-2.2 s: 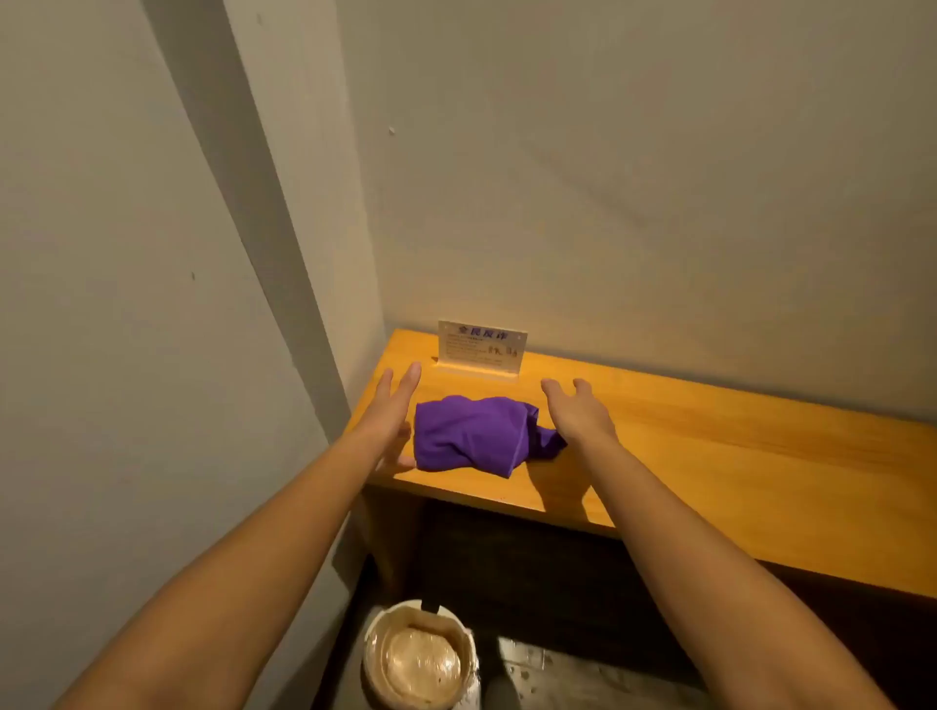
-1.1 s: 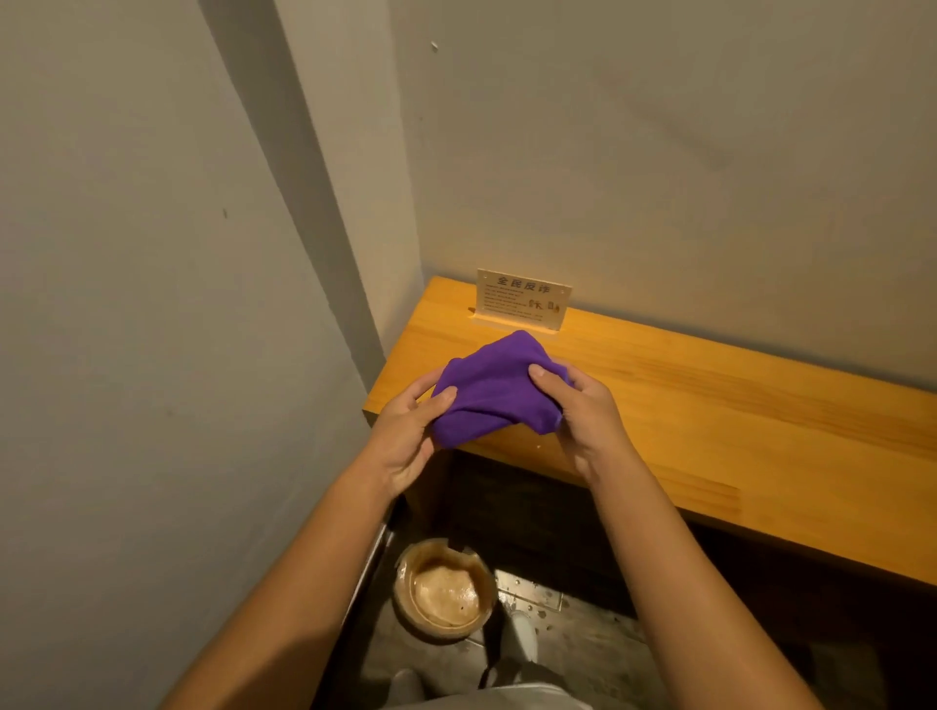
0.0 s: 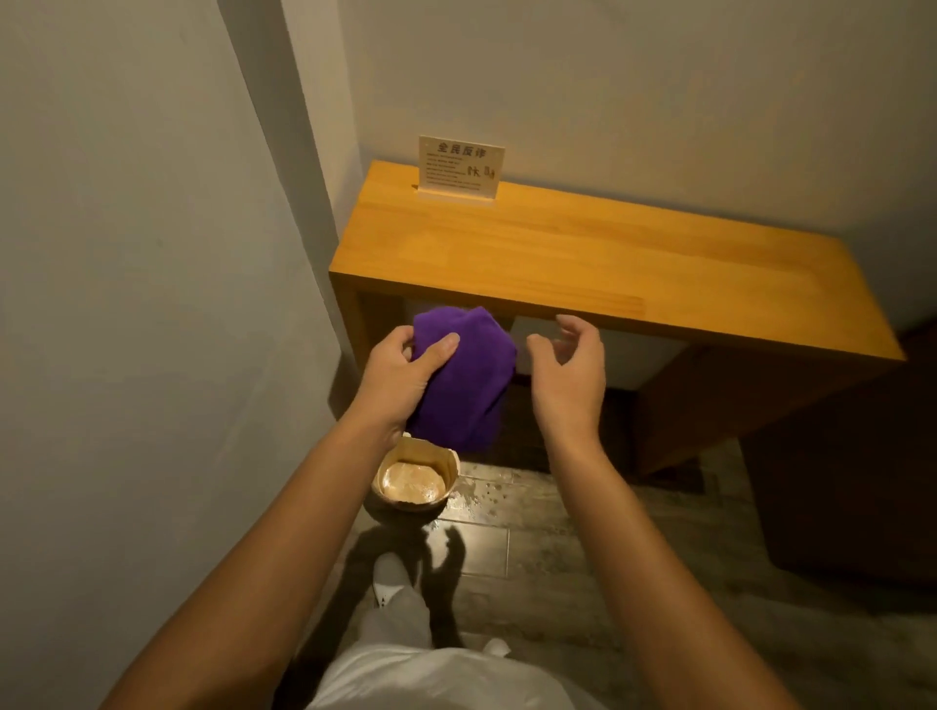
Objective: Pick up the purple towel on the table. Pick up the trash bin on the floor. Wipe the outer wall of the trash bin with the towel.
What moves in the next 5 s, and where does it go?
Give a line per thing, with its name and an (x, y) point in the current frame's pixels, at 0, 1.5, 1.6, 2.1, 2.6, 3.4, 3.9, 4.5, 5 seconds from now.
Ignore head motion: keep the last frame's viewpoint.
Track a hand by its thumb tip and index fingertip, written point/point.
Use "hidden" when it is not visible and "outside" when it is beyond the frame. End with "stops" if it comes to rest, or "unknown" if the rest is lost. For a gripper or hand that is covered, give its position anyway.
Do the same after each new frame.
purple towel: (464, 378) (564, 534) (566, 529) (520, 512) (489, 505) (491, 495) (481, 492) (474, 497) (439, 486)
beige plastic trash bin: (414, 476) (414, 476) (414, 476) (414, 476) (414, 476) (412, 480) (420, 482) (425, 507) (423, 499)
left hand: (457, 335)/(440, 329) (472, 515)/(454, 465) (470, 516)/(455, 468) (450, 521)/(440, 490) (443, 510)/(434, 495) (438, 482)/(437, 476) (423, 467)/(422, 464) (420, 473)/(413, 484) (417, 466)/(417, 473)
right hand: (536, 331)/(557, 314) (551, 492)/(581, 474) (554, 494)/(583, 474) (512, 489)/(534, 475) (485, 485)/(504, 479) (489, 470)/(506, 461) (482, 466)/(488, 460) (472, 473)/(477, 469) (425, 472)/(442, 452)

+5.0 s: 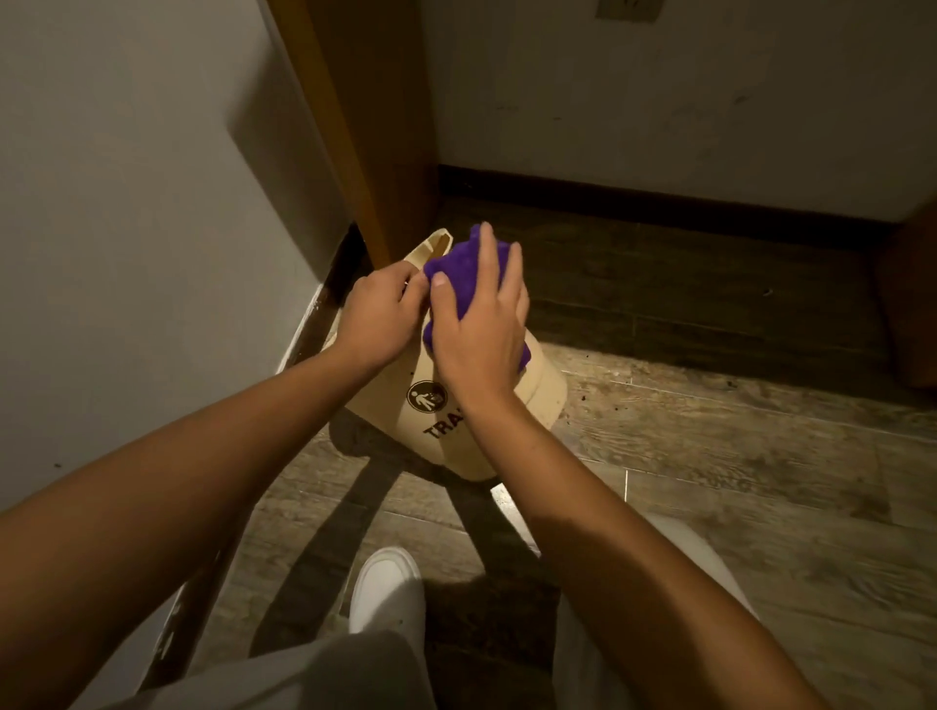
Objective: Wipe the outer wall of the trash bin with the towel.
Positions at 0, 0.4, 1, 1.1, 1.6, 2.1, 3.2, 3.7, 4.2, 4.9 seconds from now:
purple towel: (473, 293) (488, 315) (549, 380) (534, 362) (460, 321) (480, 349) (503, 287) (468, 330) (536, 356) (476, 342)
beige plastic trash bin: (444, 366) (435, 365) (440, 382) (431, 375) (421, 355) (416, 345) (426, 357) (413, 370) stops
left hand: (424, 269)/(425, 295) (423, 276)/(423, 302) (439, 303)/(433, 315) (436, 298)/(429, 312) (416, 261)/(425, 288) (392, 252)/(399, 283) (414, 265)/(415, 291) (410, 276)/(410, 295) (404, 267)/(402, 290) (416, 275)/(420, 316)
right hand: (441, 272)/(489, 229) (476, 286)/(485, 279) (541, 332)/(540, 345) (535, 312)/(538, 314) (413, 325)/(429, 290) (460, 351)/(486, 323) (499, 253)/(521, 238) (461, 299)/(480, 286) (532, 315)/(563, 290) (428, 298)/(438, 247)

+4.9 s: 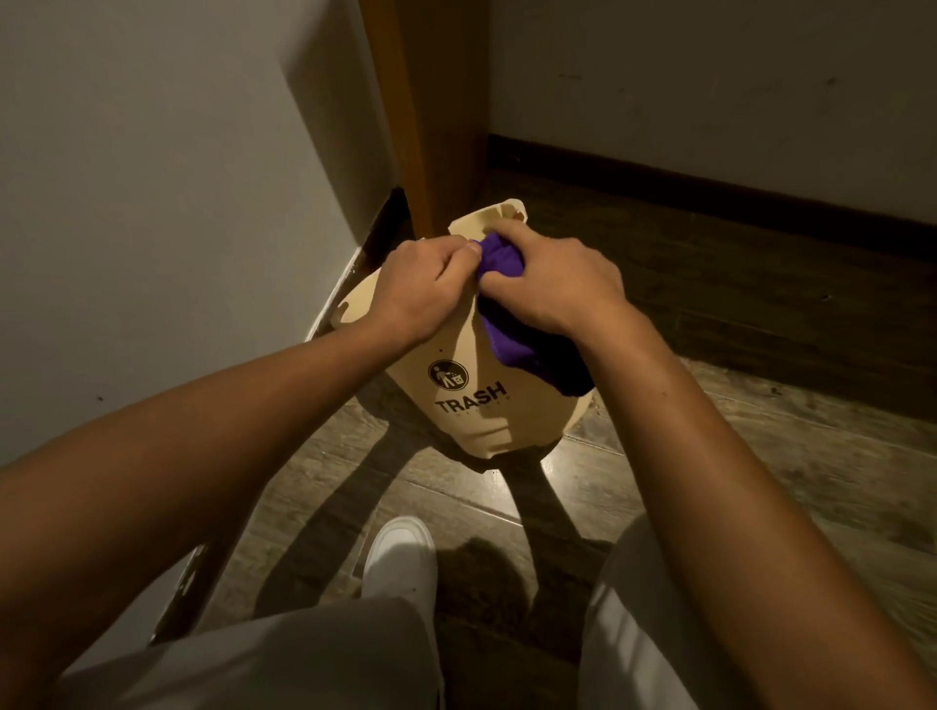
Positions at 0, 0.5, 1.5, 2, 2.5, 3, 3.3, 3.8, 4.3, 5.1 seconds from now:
purple towel: (524, 319) (562, 313) (490, 273) (528, 310) (580, 361) (594, 411) (574, 318) (583, 314) (554, 316) (499, 266)
beige plastic trash bin: (466, 337) (492, 323) (474, 340) (470, 334) (476, 333) (484, 337) (485, 325) (482, 330) (467, 327) (492, 318)
left hand: (473, 242)/(470, 286) (451, 287)/(453, 301) (453, 269)/(455, 295) (441, 268)/(444, 290) (442, 266)/(441, 288) (456, 260)/(451, 280) (502, 251)/(490, 261) (490, 277)/(488, 276) (482, 289)/(481, 253) (466, 256)/(466, 281)
right hand: (480, 268)/(495, 216) (554, 261)/(583, 241) (463, 261)/(501, 220) (503, 307)/(524, 288) (578, 355)/(598, 345) (608, 395)/(621, 393) (598, 296)/(614, 275) (605, 288)/(625, 275) (572, 286)/(593, 268) (478, 265)/(496, 237)

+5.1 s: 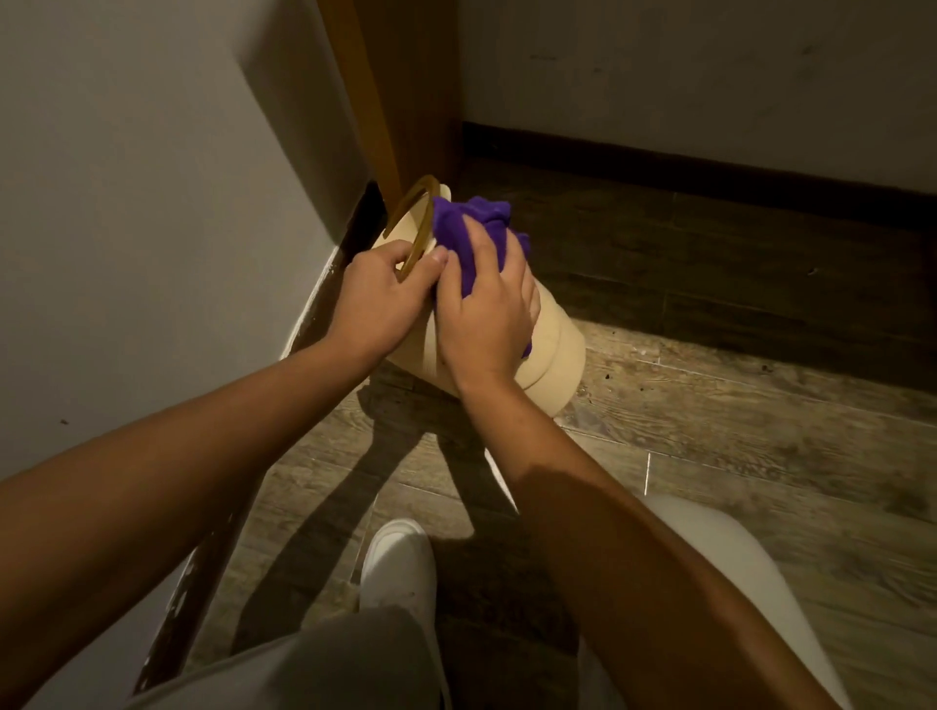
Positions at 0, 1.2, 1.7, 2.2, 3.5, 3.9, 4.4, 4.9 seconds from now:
purple towel: (476, 256) (584, 331) (475, 297) (521, 343) (453, 253) (458, 262) (542, 334) (560, 370)
beige plastic trash bin: (471, 310) (448, 307) (445, 306) (433, 312) (431, 332) (440, 327) (437, 332) (443, 335)
left hand: (440, 248)/(443, 274) (407, 257)/(412, 276) (419, 247)/(420, 271) (392, 216)/(397, 234) (410, 214)/(444, 243) (425, 227)/(440, 246) (410, 238)/(416, 241) (412, 236)/(423, 242)
right hand: (454, 256)/(472, 226) (584, 298)/(589, 287) (456, 317)/(474, 271) (508, 347)/(526, 315) (459, 231)/(483, 187) (442, 263)/(465, 227) (550, 316)/(560, 305) (574, 357)/(600, 357)

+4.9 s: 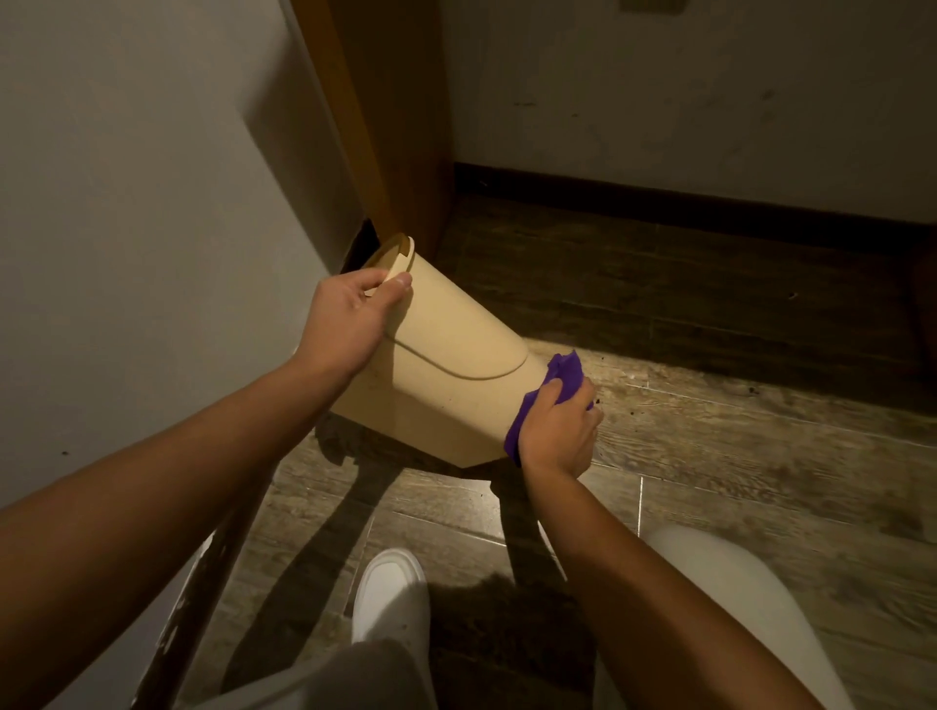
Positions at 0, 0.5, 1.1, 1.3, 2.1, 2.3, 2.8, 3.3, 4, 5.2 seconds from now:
purple towel: (548, 395) (520, 402) (570, 371) (560, 370) (405, 285) (421, 299) (521, 341) (565, 383) (449, 327) (541, 373)
beige plastic trash bin: (430, 363) (409, 357) (419, 333) (414, 329) (434, 363) (440, 371) (430, 369) (435, 368) (439, 364) (439, 355)
left hand: (400, 271)/(411, 276) (397, 255)/(402, 261) (417, 300)/(426, 275) (382, 272)/(398, 296) (381, 285)/(411, 290) (385, 290)/(413, 306) (377, 286)/(403, 306) (363, 282)/(390, 297) (400, 270)/(423, 296) (411, 297)/(434, 318)
right hand: (560, 382)/(586, 382) (510, 397)/(536, 388) (572, 325)/(583, 324) (565, 322)/(572, 322) (392, 293)/(415, 248) (392, 320)/(418, 280) (503, 341)/(520, 324) (578, 370)/(587, 367) (425, 366)/(441, 320) (524, 390)/(541, 366)

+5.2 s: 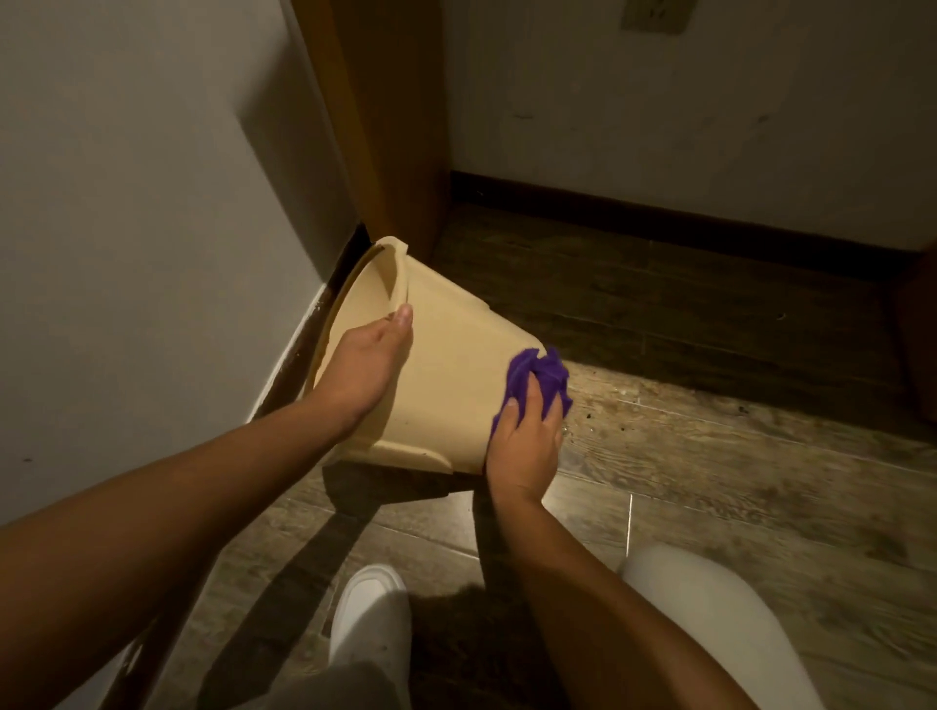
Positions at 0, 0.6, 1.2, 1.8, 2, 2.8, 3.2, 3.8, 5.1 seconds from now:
purple towel: (533, 386) (571, 376) (524, 345) (507, 351) (506, 349) (482, 350) (459, 317) (479, 321) (550, 400)
beige plastic trash bin: (430, 366) (416, 378) (402, 399) (415, 357) (403, 360) (418, 314) (429, 323) (433, 338) (428, 333)
left hand: (404, 305)/(426, 327) (403, 273)/(408, 296) (473, 366)/(494, 379) (438, 274)/(425, 264) (400, 331)/(405, 342) (398, 349)/(411, 339) (413, 312)/(420, 333) (377, 288)/(383, 314) (359, 262)/(365, 290)
right hand: (515, 403)/(533, 379) (580, 364)/(602, 351) (515, 353)/(542, 331) (505, 342)/(530, 318) (505, 336)/(530, 314) (491, 328)/(514, 306) (456, 298)/(482, 266) (461, 330)/(476, 311) (533, 407)/(551, 390)

